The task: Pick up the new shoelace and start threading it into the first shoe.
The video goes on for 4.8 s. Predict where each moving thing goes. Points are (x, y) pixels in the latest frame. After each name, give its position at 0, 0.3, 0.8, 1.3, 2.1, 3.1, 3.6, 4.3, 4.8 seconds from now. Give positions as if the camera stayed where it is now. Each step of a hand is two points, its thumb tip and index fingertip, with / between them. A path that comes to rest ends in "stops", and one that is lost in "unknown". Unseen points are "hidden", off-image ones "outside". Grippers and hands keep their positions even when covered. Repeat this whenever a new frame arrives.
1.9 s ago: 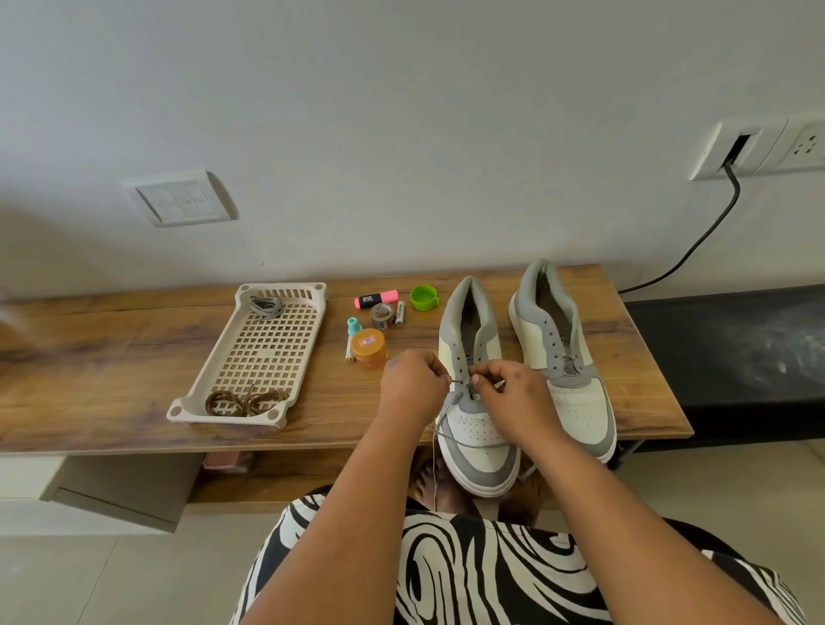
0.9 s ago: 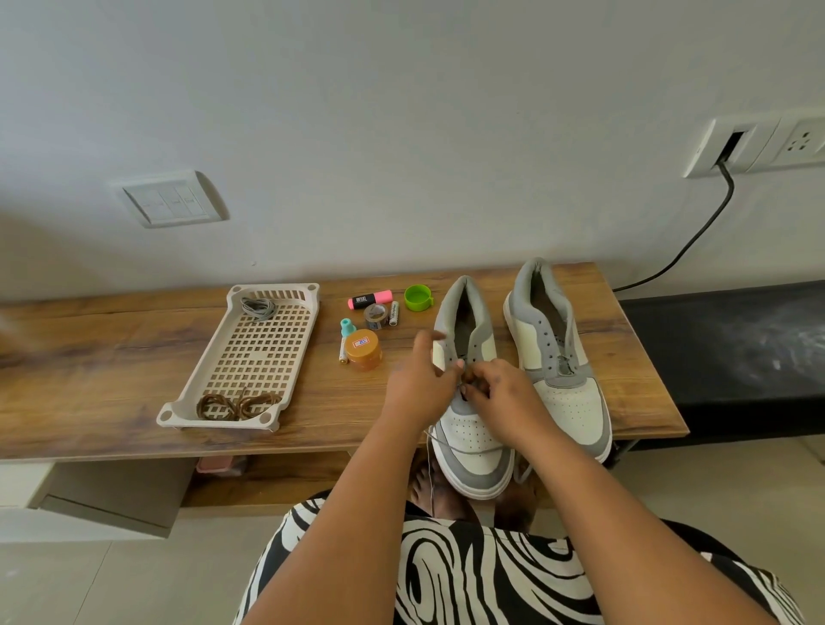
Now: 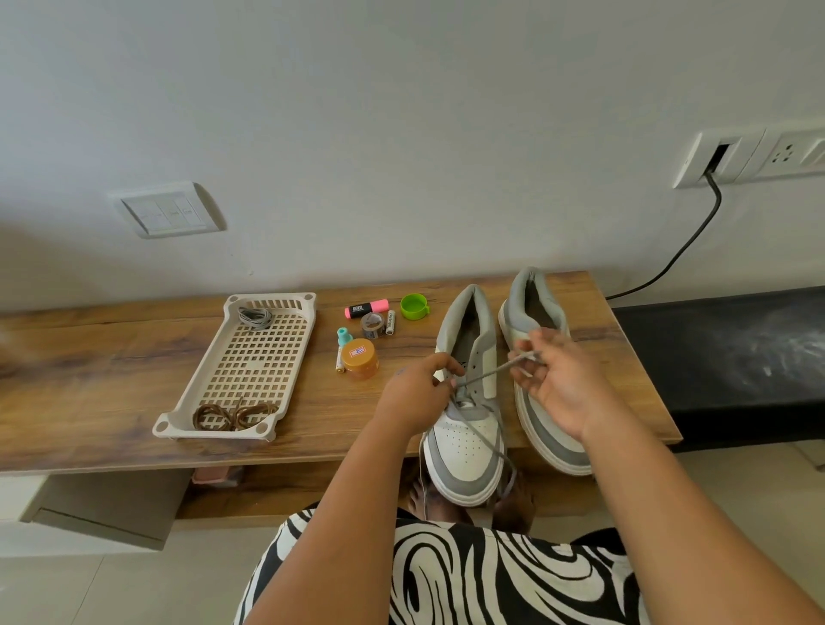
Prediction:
left hand: (455, 375)/(465, 373) (449, 375)/(466, 368) (446, 382)/(467, 368) (448, 378)/(465, 366) (432, 380)/(465, 369) (434, 377)/(463, 368) (438, 391)/(465, 357) (439, 406)/(467, 351) (462, 364)/(449, 373)
right hand: (530, 331)/(524, 331) (463, 391)/(471, 379) (529, 353)/(534, 341) (459, 393)/(474, 384) (462, 379)/(476, 369) (468, 378)/(475, 372) (468, 383)/(479, 381) (508, 338)/(506, 347) (478, 375)/(476, 363)

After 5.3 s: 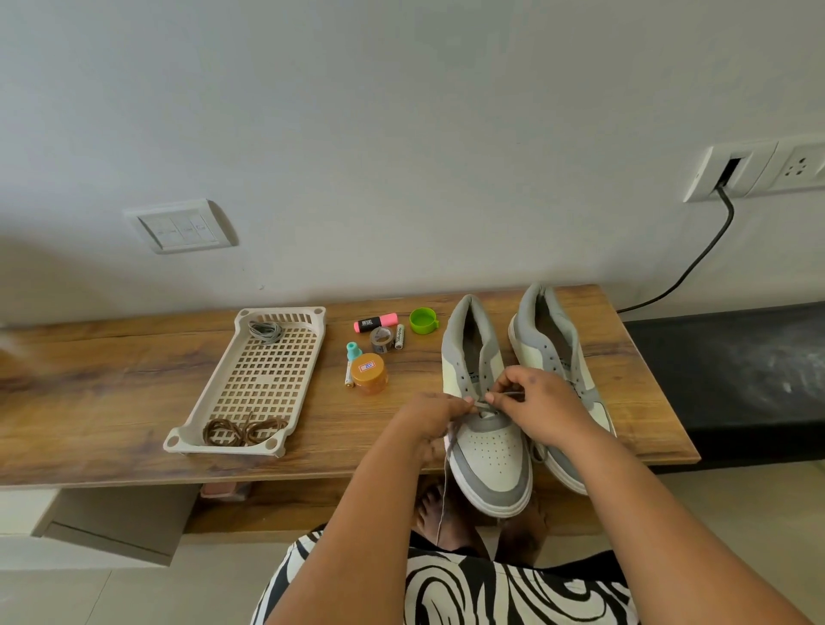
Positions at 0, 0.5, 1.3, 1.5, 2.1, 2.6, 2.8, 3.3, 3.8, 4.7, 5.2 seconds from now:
grey shoelace: (480, 407) (471, 412) (464, 411) (472, 413) (478, 398) (476, 404) (473, 404) (476, 409) (480, 404) (504, 404) (473, 404)
left hand: (473, 404)/(472, 412) (470, 398)/(464, 408) (460, 398)/(454, 402) (466, 424)/(452, 415) (443, 362)/(452, 384) (435, 310)/(456, 330) (460, 341)/(475, 365) (468, 363)/(471, 388) (469, 374)/(468, 395) (493, 387)/(485, 379) (362, 305)/(369, 328)
right hand: (486, 391)/(493, 393) (475, 399)/(472, 392) (470, 391)/(470, 393) (479, 379)/(477, 399) (562, 317)/(578, 328) (498, 359)/(496, 364) (476, 371)/(475, 344) (467, 386)/(461, 367) (507, 386)/(507, 361) (518, 388)/(514, 394) (493, 396)/(496, 399)

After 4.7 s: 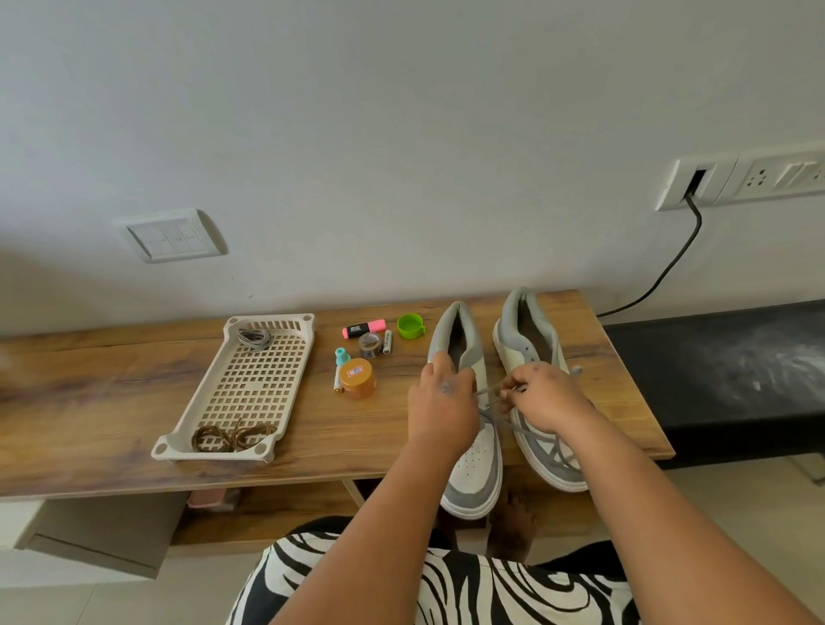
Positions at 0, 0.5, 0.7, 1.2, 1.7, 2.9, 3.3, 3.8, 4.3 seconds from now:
grey shoelace: (487, 405) (457, 405) (452, 404) (473, 407) (460, 417) (448, 397) (460, 400) (455, 399) (449, 402)
white and grey sneaker: (468, 414) (460, 413) (459, 413) (464, 413) (456, 421) (452, 407) stops
left hand: (476, 388)/(470, 381) (349, 310)/(356, 332) (374, 348)/(362, 365) (457, 376)/(453, 362) (456, 405)/(460, 394) (356, 317)/(365, 310) (456, 365)/(461, 357) (453, 369)/(450, 381) (412, 361)/(402, 341)
right hand: (500, 389)/(497, 394) (477, 397)/(480, 400) (475, 403)/(477, 405) (479, 401)/(475, 404) (468, 410)/(474, 400) (510, 379)/(477, 367) stops

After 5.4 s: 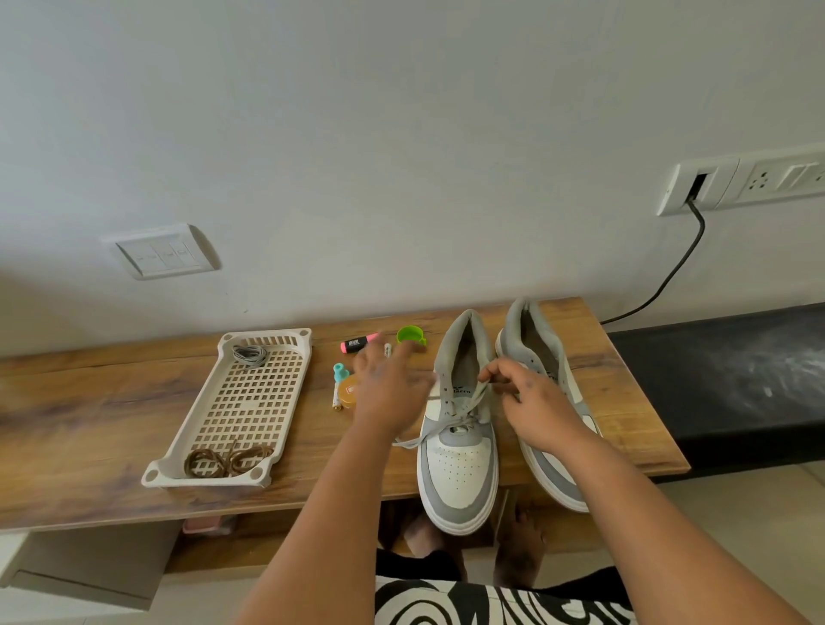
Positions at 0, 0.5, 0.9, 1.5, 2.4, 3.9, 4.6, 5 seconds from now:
left hand: (435, 371)/(424, 348) (452, 384)/(452, 389) (428, 371)/(432, 382) (461, 416)/(448, 407) (443, 401)/(441, 410) (459, 381)/(442, 363) (480, 373)/(472, 387) (477, 386)/(475, 396)
right hand: (506, 393)/(478, 380) (507, 393)/(478, 379) (498, 394)/(480, 362) (449, 490)/(493, 381) (463, 498)/(485, 386) (486, 355)/(480, 350) (476, 376)/(472, 364) (482, 370)/(478, 357)

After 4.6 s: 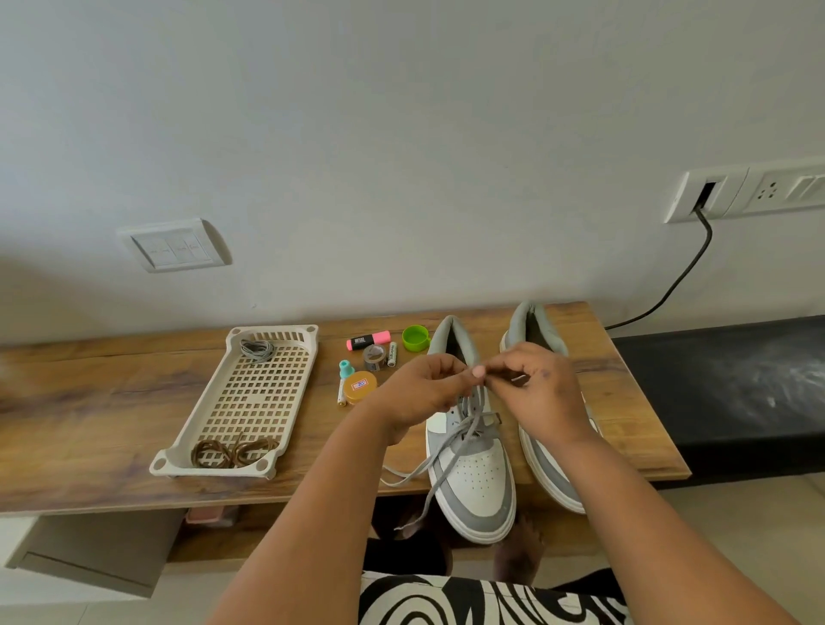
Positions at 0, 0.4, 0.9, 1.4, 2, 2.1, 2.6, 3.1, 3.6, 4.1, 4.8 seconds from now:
left hand: (485, 373)/(477, 386) (482, 385)/(480, 395) (458, 361)/(462, 382) (456, 360)/(460, 380) (441, 361)/(443, 383) (451, 371)/(451, 392) (463, 381)/(459, 397) (448, 383)/(433, 386) (470, 383)/(410, 385) (449, 391)/(439, 394) (451, 421)/(442, 416)
right hand: (481, 376)/(478, 364) (487, 370)/(484, 357) (470, 382)/(468, 389) (480, 371)/(482, 378) (520, 366)/(519, 349) (484, 381)/(490, 332) (472, 377)/(459, 361) (470, 398)/(471, 397) (472, 405)/(478, 404) (456, 408)/(458, 414) (455, 413)/(447, 408)

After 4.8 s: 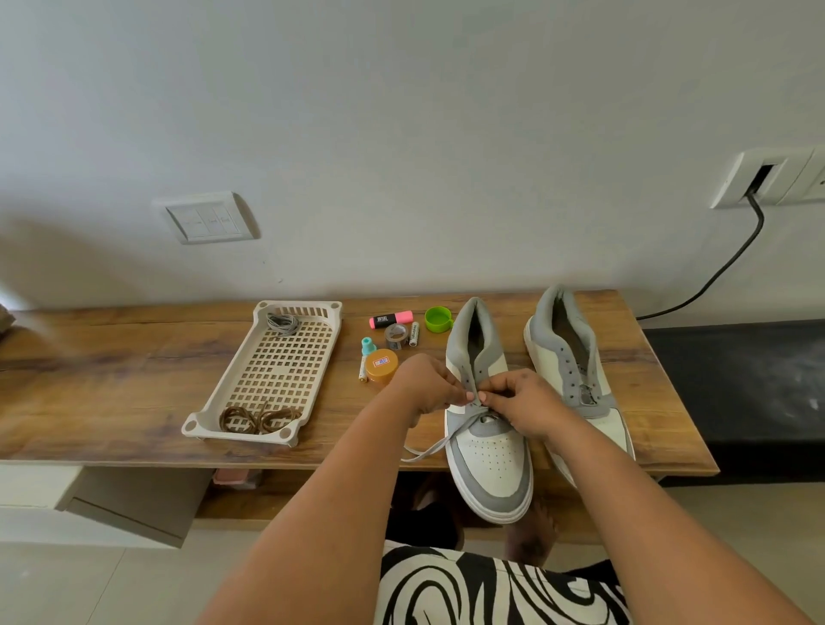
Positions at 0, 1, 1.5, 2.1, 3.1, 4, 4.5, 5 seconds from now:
left hand: (472, 402)/(462, 397) (480, 397)/(458, 400) (447, 351)/(447, 369) (472, 394)/(456, 384) (477, 393)/(458, 391) (476, 398)/(457, 392) (454, 382)/(448, 402) (467, 400)/(452, 396)
right hand: (476, 394)/(468, 390) (474, 391)/(476, 397) (476, 388)/(473, 390) (476, 388)/(476, 393) (477, 390)/(476, 391) (501, 374)/(482, 371) (487, 391)/(485, 391) (481, 387)/(476, 384)

